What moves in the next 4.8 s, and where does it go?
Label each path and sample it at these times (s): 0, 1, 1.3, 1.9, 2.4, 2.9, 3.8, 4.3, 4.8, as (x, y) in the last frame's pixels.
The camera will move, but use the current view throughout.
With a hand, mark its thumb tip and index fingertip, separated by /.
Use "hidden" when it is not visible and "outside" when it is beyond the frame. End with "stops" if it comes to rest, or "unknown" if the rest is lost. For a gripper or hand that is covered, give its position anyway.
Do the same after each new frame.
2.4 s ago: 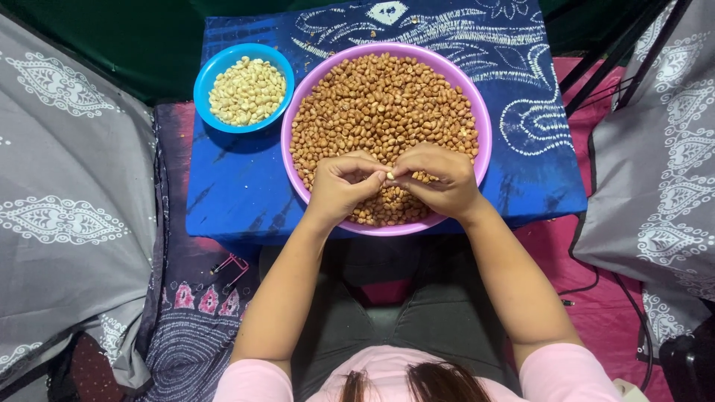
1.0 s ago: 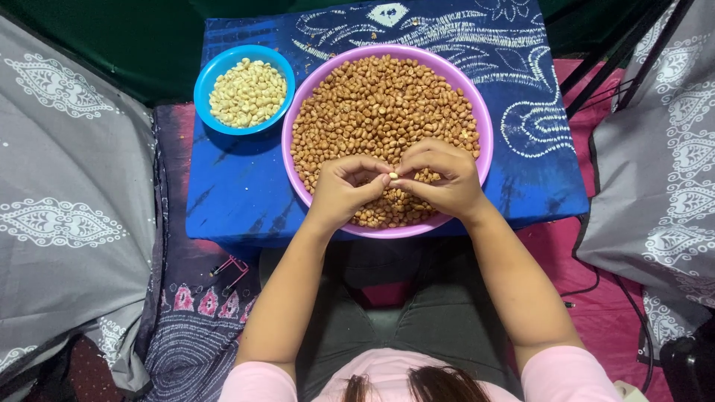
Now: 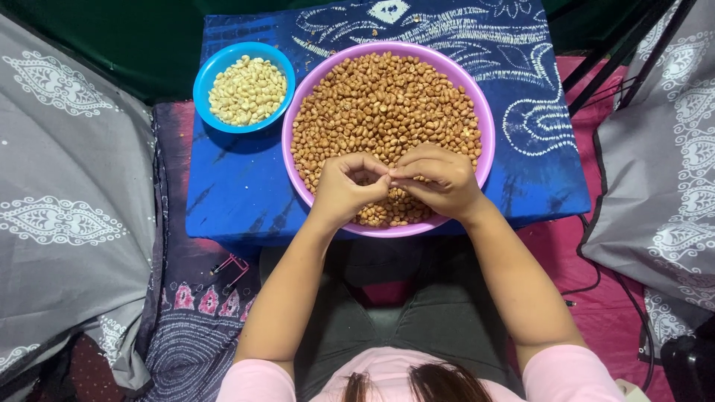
left hand: (391, 185)/(388, 177) (387, 185)/(388, 177) (386, 182)/(386, 175) (385, 182)/(387, 176) (382, 173)/(386, 176) (388, 179)/(392, 174) (386, 176)/(386, 168) (387, 182)/(386, 173) (386, 183)/(386, 174)

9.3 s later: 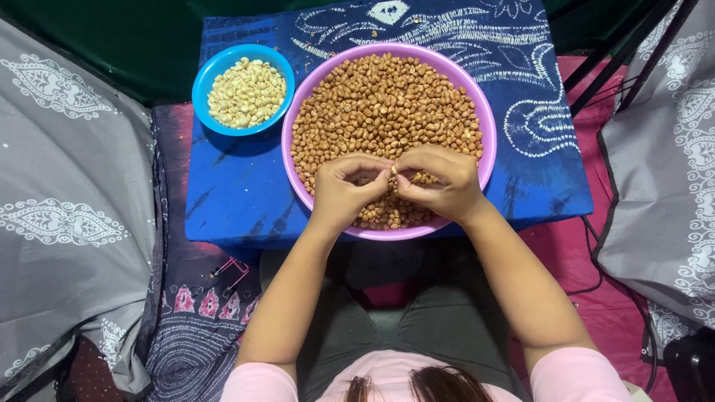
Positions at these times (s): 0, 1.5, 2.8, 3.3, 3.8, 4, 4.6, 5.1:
peanut: (394, 170) (386, 163) (384, 163) (382, 164) (385, 164) (384, 165) (386, 162) (383, 154)
left hand: (389, 177)/(389, 169) (383, 169)/(381, 163) (383, 175)/(377, 174) (385, 179)/(374, 179) (387, 177)/(377, 179) (386, 178)/(378, 177) (388, 175)/(384, 165) (383, 165)/(380, 155)
right hand: (393, 173)/(397, 169) (387, 167)/(393, 165) (387, 171)/(387, 173) (388, 174)/(388, 177) (388, 174)/(390, 177) (389, 174)/(392, 177) (389, 171)/(400, 173) (390, 162)/(385, 141)

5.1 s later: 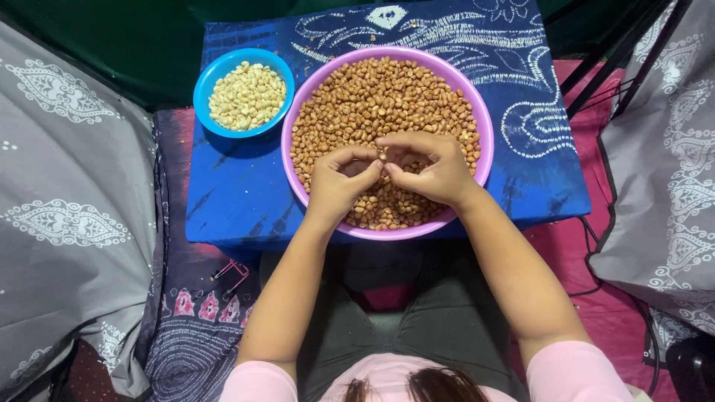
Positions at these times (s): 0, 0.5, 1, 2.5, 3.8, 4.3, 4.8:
peanut: (382, 156) (372, 162) (378, 160) (382, 161) (383, 168) stops
left hand: (381, 167)/(378, 157) (367, 165)/(371, 157) (377, 164)/(376, 157) (380, 167)/(380, 152) (382, 176)/(380, 170) (380, 176)/(379, 172) (379, 178)/(376, 175)
right hand: (389, 164)/(384, 144) (386, 164)/(384, 152) (385, 162)/(384, 158) (387, 162)/(384, 160) (387, 168)/(386, 165) (388, 171)/(387, 169) (387, 171)/(384, 170)

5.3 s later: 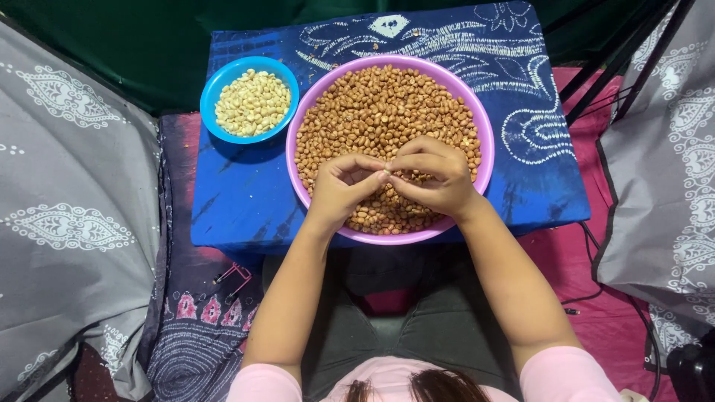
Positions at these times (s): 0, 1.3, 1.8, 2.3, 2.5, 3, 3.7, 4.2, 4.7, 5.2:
left hand: (385, 178)/(385, 168) (274, 148)/(277, 150) (353, 179)/(356, 179) (384, 167)/(389, 158) (377, 162)/(384, 152) (390, 202)/(394, 192) (379, 216)/(380, 202) (393, 212)/(394, 197) (392, 182)/(400, 176) (395, 181)/(400, 171)
right hand: (389, 174)/(389, 169) (323, 118)/(309, 116) (403, 163)/(397, 157) (405, 177)/(400, 163) (415, 153)/(415, 148) (407, 205)/(404, 191) (420, 213)/(411, 192) (410, 210)/(404, 190) (407, 190)/(407, 173) (403, 177)/(402, 168)

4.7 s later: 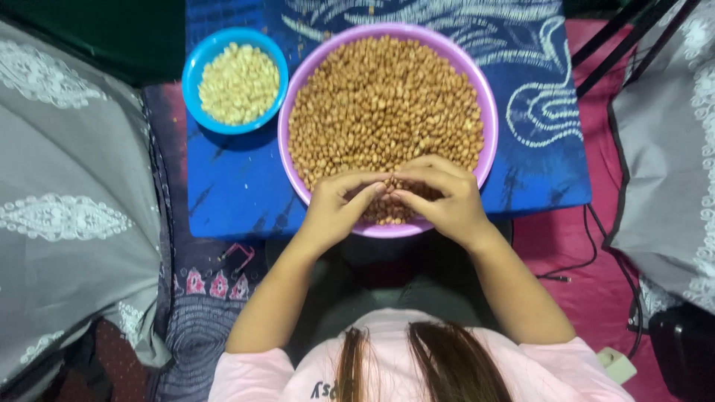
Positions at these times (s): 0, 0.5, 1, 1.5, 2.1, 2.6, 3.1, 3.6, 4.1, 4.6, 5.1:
left hand: (379, 188)/(389, 180) (384, 180)/(390, 169) (387, 177)/(395, 168) (384, 175)/(390, 168) (383, 183)/(388, 172) (391, 183)/(386, 167) (384, 184)/(384, 175) (388, 194)/(391, 183) (388, 194)/(389, 189) (387, 197)/(385, 195) (385, 192)/(379, 196)
right hand: (397, 194)/(396, 176) (393, 180)/(391, 172) (400, 176)/(395, 166) (404, 173)/(397, 165) (392, 177)/(394, 168) (393, 179)/(389, 173) (393, 181)/(390, 176) (391, 187)/(396, 185) (392, 191)/(402, 192) stops

